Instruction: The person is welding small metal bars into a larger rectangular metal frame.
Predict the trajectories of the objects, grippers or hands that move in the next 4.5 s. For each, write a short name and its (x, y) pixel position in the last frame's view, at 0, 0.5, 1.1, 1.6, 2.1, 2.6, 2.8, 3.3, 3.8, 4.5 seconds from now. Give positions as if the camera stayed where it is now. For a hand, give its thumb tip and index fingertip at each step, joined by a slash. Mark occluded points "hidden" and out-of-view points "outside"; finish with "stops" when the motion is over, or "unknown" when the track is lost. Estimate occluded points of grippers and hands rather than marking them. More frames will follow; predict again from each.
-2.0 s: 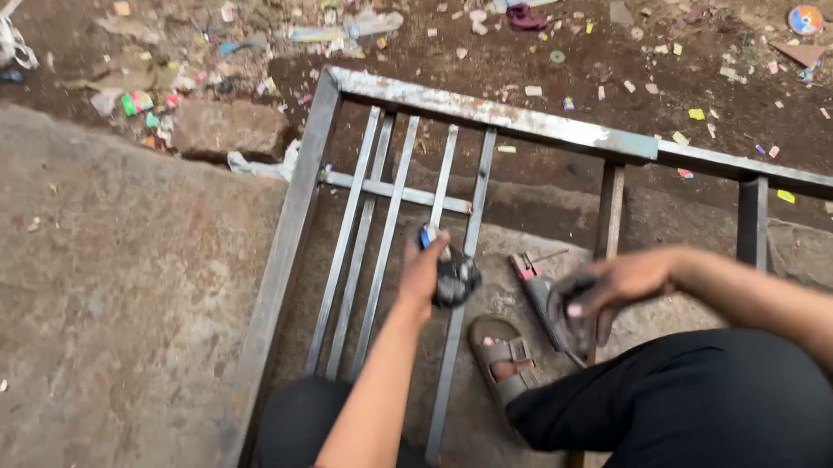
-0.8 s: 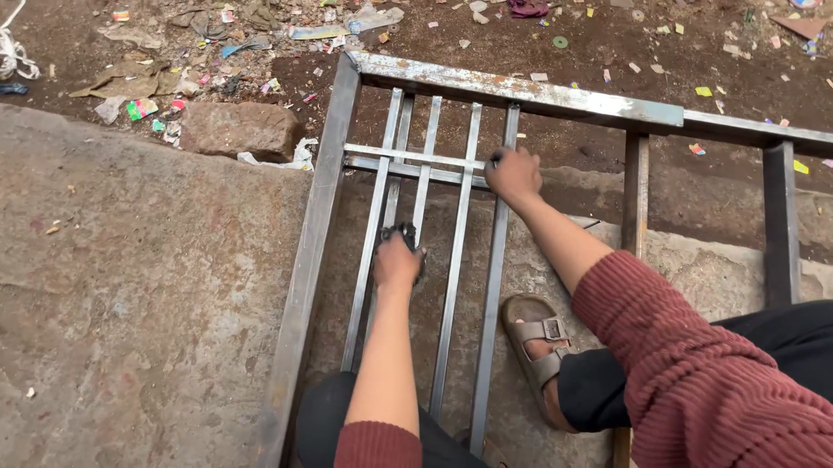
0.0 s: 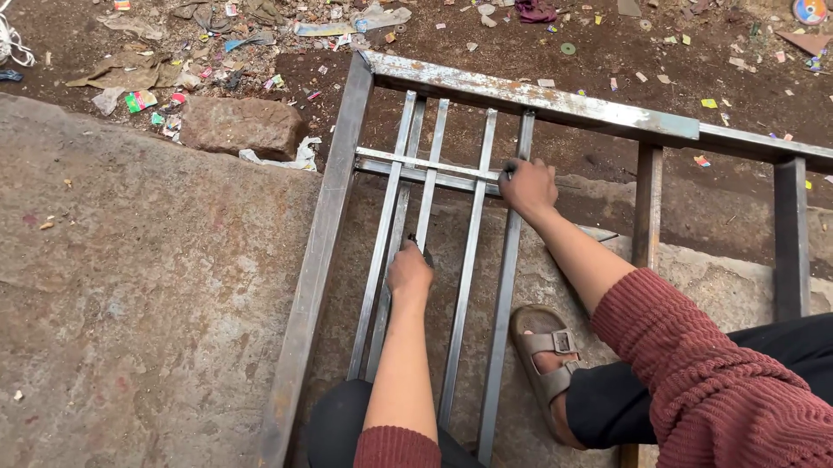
small round tape measure: (509, 173) (513, 178) (512, 180) (510, 173) (510, 175) (508, 182) (512, 182) (527, 184) (546, 184) (538, 186)
black welding goggles: (414, 247) (421, 244) (424, 229) (423, 224) (426, 224) (426, 225) (427, 226) (421, 230) stops
left hand: (424, 266)/(409, 248) (434, 269)/(417, 251) (436, 244)/(424, 227) (437, 241)/(423, 223) (438, 242)/(426, 225) (438, 246)/(425, 227) (439, 245)/(426, 227) (431, 247)/(422, 233) stops
right hand: (503, 175)/(506, 166) (507, 180)/(510, 173) (506, 181)/(511, 171) (505, 177)/(508, 171) (506, 178)/(509, 172) (504, 184)/(508, 176) (506, 185)/(510, 176) (520, 186)/(524, 179) (545, 195)/(540, 177) (539, 192)/(531, 187)

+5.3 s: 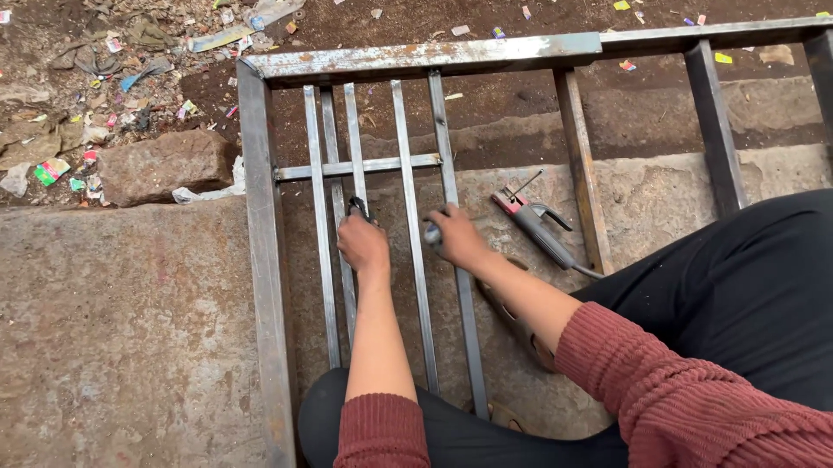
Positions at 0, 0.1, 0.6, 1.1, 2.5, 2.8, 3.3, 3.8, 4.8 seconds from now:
small round tape measure: (432, 234) (429, 244) (422, 259) stops
red and black welding electrode holder: (531, 226) (531, 226) (522, 227) (515, 142) (406, 200) (406, 192) (404, 183) (501, 55) (438, 44)
black welding goggles: (359, 209) (356, 212) (352, 210) (346, 209) (337, 215) (336, 213) stops
left hand: (372, 227)/(359, 217) (370, 228)/(359, 219) (368, 224)/(355, 220) (357, 223)/(354, 222) (343, 226)/(346, 226) (346, 223)/(346, 224) (341, 220)/(345, 224) (351, 228)/(347, 227) (338, 221)/(340, 221)
right hand: (434, 242)/(430, 221) (438, 245)/(429, 225) (540, 250)/(551, 232) (503, 186)/(542, 170) (381, 245)/(421, 209) (378, 243)/(417, 207) (377, 239)/(413, 203) (444, 112)/(492, 89) (432, 104)/(461, 56)

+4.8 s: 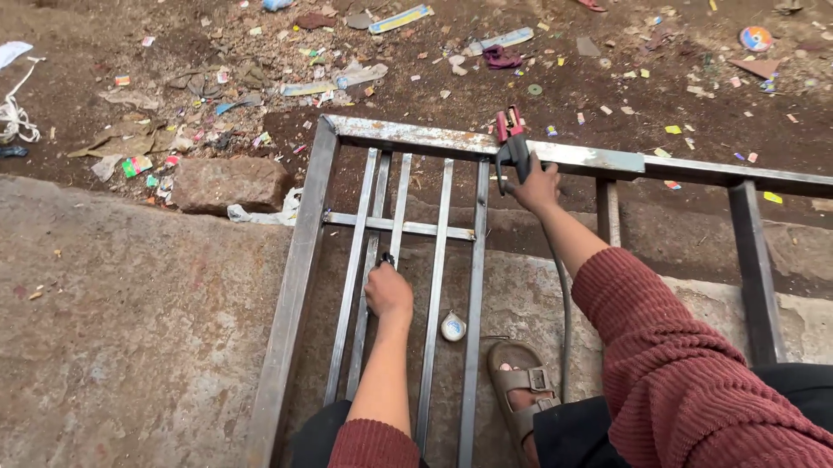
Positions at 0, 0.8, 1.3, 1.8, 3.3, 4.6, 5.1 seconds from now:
small round tape measure: (453, 328) (446, 323) (478, 275) (506, 255) (544, 238) stops
red and black welding electrode holder: (515, 146) (537, 175) stops
black welding goggles: (387, 261) (383, 253) (428, 266) (449, 296) (461, 284) stops
left hand: (390, 273)/(391, 274) (391, 268)/(383, 260) (426, 265)/(416, 254) (452, 262)/(445, 265) (472, 297)/(456, 291) stops
right hand: (500, 186)/(536, 150) (450, 321)/(452, 309) (469, 295)/(457, 265) (489, 258)/(482, 245) (536, 234)/(540, 229) stops

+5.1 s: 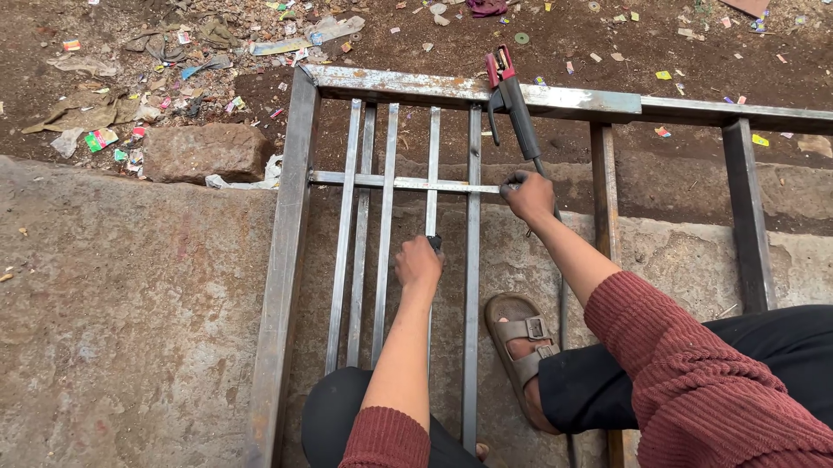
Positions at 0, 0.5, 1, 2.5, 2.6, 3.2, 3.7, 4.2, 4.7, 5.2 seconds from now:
small round tape measure: (510, 187) (522, 187) (556, 203) (475, 279) stops
red and black welding electrode holder: (513, 103) (513, 103) (513, 103) (507, 78) (501, 70) (532, 97) (511, 219) (518, 217) stops
left hand: (441, 256)/(426, 250) (441, 257)/(427, 252) (437, 260)/(427, 255) (432, 248)/(420, 244) (431, 246)/(420, 243) (437, 247)/(424, 245) (435, 245)/(423, 244) stops
right hand: (504, 189)/(506, 185) (514, 190)/(515, 187) (542, 207)/(546, 206) (501, 119)/(531, 96) (483, 117)/(528, 81) (492, 163)/(533, 137) (463, 241)/(496, 229) stops

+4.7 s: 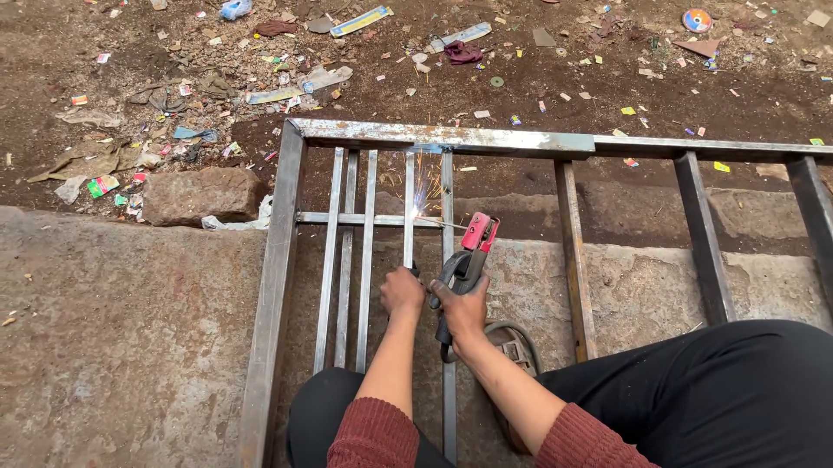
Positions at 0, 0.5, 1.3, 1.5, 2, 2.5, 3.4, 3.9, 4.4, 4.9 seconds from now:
small round tape measure: (457, 317) (457, 317) (457, 317) (457, 317) (457, 317) (457, 317) (495, 258) (417, 246) (454, 212) (449, 206)
red and black welding electrode holder: (469, 266) (469, 264) (646, 270) (640, 283) (636, 261) (592, 232) (596, 247) stops
black welding goggles: (413, 272) (413, 274) (409, 274) (409, 276) (411, 276) (404, 274) (399, 265) (370, 273) (300, 324) (325, 342)
left hand: (417, 281)/(408, 278) (415, 279)/(407, 281) (414, 284)/(395, 275) (412, 287)/(396, 273) (412, 286)/(396, 272) (409, 288)/(391, 272) (411, 262)/(397, 253) (372, 258)/(363, 254) (325, 294)/(317, 283) (346, 312)/(330, 295)
right hand: (434, 284)/(462, 270) (437, 281)/(466, 265) (648, 286)/(660, 271) (649, 304)/(662, 282) (619, 240)/(639, 243) (564, 228)/(581, 224) (481, 261)/(496, 244) (415, 258)/(418, 232) (461, 207)/(455, 202) (454, 205)/(454, 199)

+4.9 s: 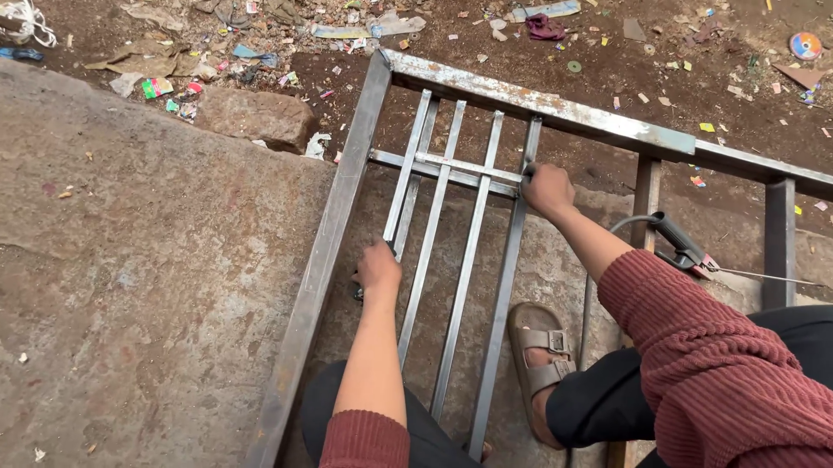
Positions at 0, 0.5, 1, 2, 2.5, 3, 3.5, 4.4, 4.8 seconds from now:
small round tape measure: (528, 177) (527, 179) (527, 181) (530, 184) (533, 163) (489, 170) (491, 168) (521, 280) (521, 280)
black welding goggles: (362, 285) (360, 289) (363, 292) (365, 293) (371, 296) (370, 299) (370, 298) (338, 289) (330, 290)
left hand: (389, 260)/(375, 240) (389, 259)/(376, 241) (391, 260)/(376, 242) (398, 262)/(378, 244) (399, 263)/(380, 245) (400, 267)/(378, 246) (401, 266)/(378, 244) (371, 258)/(353, 238) (363, 260)/(343, 240)
right hand: (525, 179)/(524, 174) (526, 179)/(526, 175) (526, 182)/(527, 175) (528, 186)/(529, 182) (529, 166)/(528, 162) (490, 173)/(490, 165) (492, 172)/(493, 166) (539, 239)/(548, 239) (635, 207)/(677, 210)

